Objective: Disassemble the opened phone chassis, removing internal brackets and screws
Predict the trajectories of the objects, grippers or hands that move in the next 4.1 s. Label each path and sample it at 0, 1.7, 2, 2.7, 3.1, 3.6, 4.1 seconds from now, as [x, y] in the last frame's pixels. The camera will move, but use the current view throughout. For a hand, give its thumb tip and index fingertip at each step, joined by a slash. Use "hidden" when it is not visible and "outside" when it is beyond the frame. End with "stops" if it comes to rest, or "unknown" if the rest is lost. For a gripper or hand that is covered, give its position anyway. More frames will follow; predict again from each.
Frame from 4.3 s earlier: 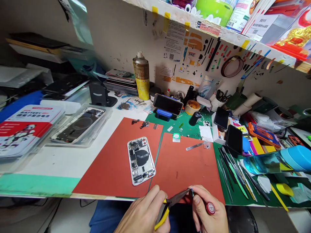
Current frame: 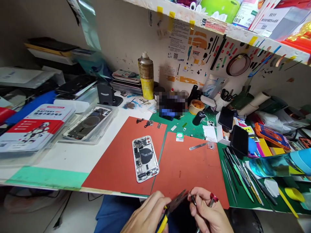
silver precision screwdriver with red cap: [208, 208] [206, 206] [206, 207] [211, 191] [214, 183] [209, 181] [209, 182]
small black and silver phone bracket: [193, 199] [195, 200] [194, 199] [185, 184] stops

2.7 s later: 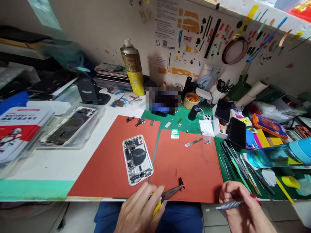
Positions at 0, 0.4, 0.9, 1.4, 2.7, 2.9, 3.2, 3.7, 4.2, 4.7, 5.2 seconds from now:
silver precision screwdriver with red cap: [209, 189] [211, 180] [206, 179] [206, 179] [206, 179] [206, 179] [207, 179] [205, 178] [206, 177] stops
left hand: [159, 200]/[162, 189] [159, 193]/[163, 191] [156, 195]/[162, 191] [158, 194]/[163, 190] [155, 194]/[163, 192] [155, 193]/[163, 191] [155, 193]/[163, 191] [156, 193]/[164, 192] [158, 193]/[164, 191] stops

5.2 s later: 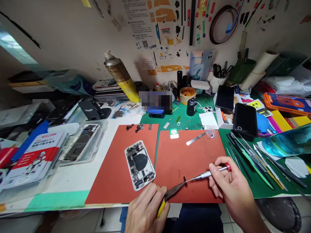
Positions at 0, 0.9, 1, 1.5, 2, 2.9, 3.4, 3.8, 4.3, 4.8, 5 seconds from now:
yellow-handled needle-nose pliers: [167, 195] [167, 195] [167, 195] [169, 189] [179, 178] [205, 164] [208, 165] [203, 164] [200, 168] [195, 174] [194, 174]
silver precision screwdriver with red cap: [209, 173] [210, 174] [210, 174] [247, 176] [241, 175] [245, 165] [270, 176] [285, 185] outside outside outside
small black and silver phone bracket: [185, 181] [185, 181] [185, 180] [186, 178] [192, 168] stops
left hand: [162, 196]/[168, 193] [162, 194]/[168, 194] [162, 194]/[167, 194] [165, 192]/[167, 186] [174, 179]/[181, 180] [196, 167]/[202, 170] [198, 168]/[203, 170] [195, 167]/[201, 168] unknown
right hand: [211, 163]/[214, 166] [210, 165]/[214, 166] [211, 165]/[215, 166] [246, 172]/[258, 173] [238, 170]/[247, 171] [235, 161]/[237, 165] [260, 175]/[267, 180] [275, 187]/[283, 191] outside outside [270, 179]/[262, 175]

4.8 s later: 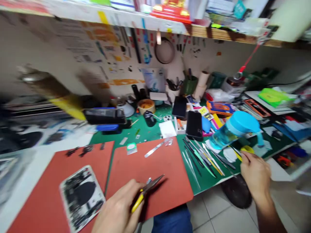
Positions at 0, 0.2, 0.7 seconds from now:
left hand: [139, 195]/[145, 196] [136, 193]/[145, 193] [130, 200]/[143, 191]
right hand: [242, 155]/[238, 154] [206, 173]/[205, 171] [161, 175]/[164, 189]

